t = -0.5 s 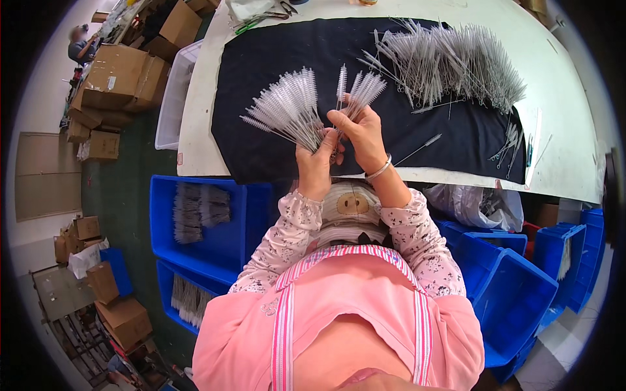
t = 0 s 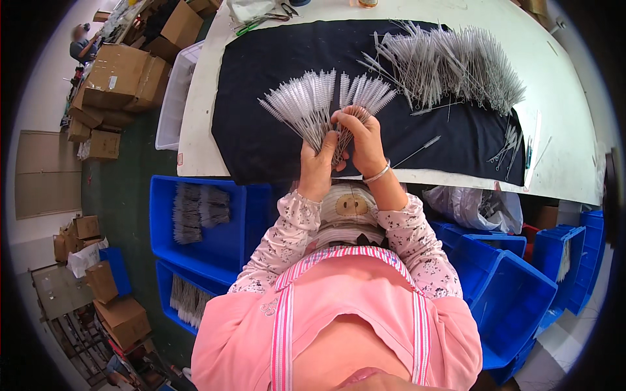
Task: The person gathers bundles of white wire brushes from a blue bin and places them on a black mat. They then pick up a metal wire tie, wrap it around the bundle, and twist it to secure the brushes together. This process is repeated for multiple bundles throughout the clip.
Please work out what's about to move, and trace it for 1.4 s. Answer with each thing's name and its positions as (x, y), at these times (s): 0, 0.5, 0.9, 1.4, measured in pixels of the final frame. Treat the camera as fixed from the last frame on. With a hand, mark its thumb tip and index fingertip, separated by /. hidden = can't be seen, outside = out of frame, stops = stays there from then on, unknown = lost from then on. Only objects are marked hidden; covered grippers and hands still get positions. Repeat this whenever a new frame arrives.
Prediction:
left hand: (332, 130)/(337, 132) (330, 129)/(335, 125) (332, 132)/(339, 129) (341, 141)/(333, 126)

